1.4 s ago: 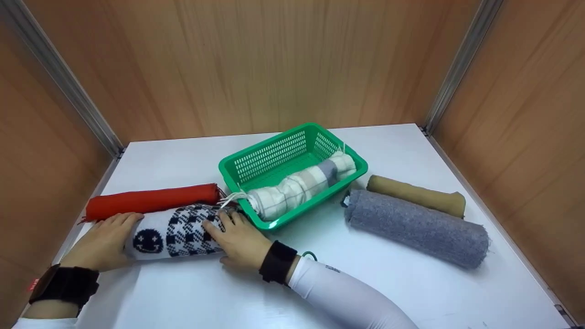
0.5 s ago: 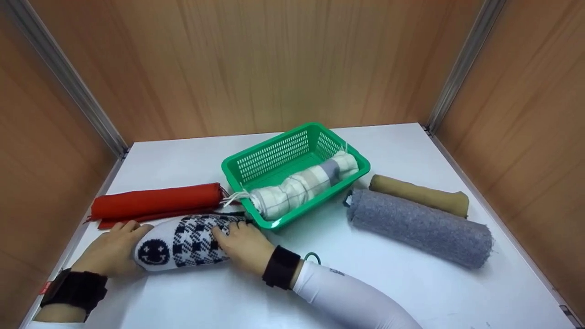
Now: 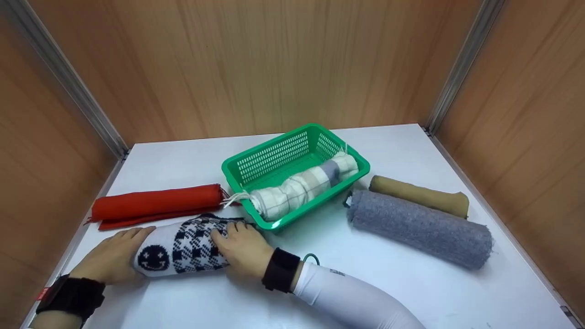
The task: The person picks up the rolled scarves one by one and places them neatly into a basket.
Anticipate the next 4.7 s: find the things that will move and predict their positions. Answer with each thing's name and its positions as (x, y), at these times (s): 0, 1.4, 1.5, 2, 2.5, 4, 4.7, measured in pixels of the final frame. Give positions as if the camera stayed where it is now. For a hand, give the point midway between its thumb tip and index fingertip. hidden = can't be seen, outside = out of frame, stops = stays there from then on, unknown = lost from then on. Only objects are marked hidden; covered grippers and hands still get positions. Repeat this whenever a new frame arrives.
black and white houndstooth rolled scarf: (183, 246) (180, 247) (180, 247) (177, 245) (172, 242) (164, 224) (176, 214)
left hand: (147, 254) (144, 249) (143, 249) (135, 245) (136, 237) (122, 221) (129, 213)
right hand: (217, 249) (213, 244) (212, 244) (207, 243) (203, 242) (196, 224) (210, 212)

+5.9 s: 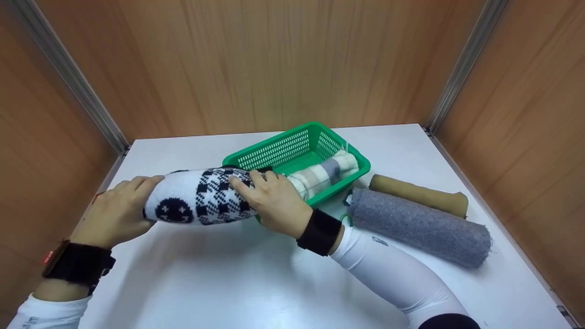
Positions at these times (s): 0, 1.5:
black and white houndstooth rolled scarf: (206, 196) (241, 182)
left hand: (155, 196) (190, 187)
right hand: (238, 192) (273, 174)

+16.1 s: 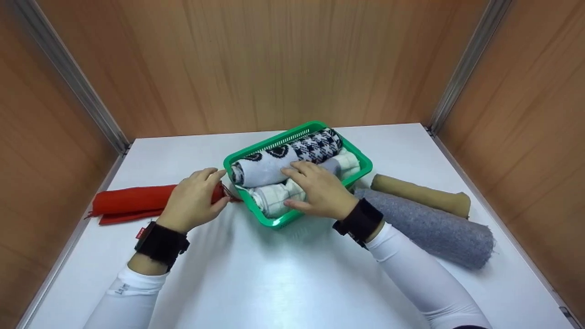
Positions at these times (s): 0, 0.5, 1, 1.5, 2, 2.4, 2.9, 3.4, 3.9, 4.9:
left hand: (222, 186) (212, 191) (203, 195) (192, 198) (180, 198) (172, 199) (159, 201) (146, 203) (143, 202) (147, 206)
right hand: (279, 187) (270, 194) (260, 199) (252, 206) (247, 210) (243, 214) (241, 219) (239, 222) (236, 224) (231, 227)

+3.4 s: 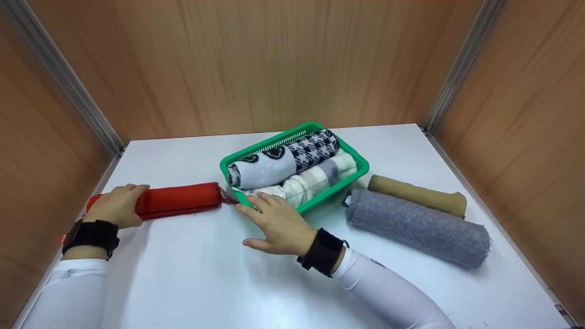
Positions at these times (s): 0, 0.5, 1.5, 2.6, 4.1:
red rolled scarf: (155, 202) (156, 201) (156, 203) (165, 216) (172, 235)
left hand: (141, 206) (138, 205) (142, 209) (151, 217) (157, 234)
right hand: (235, 224) (232, 227) (228, 229) (214, 241) (206, 248)

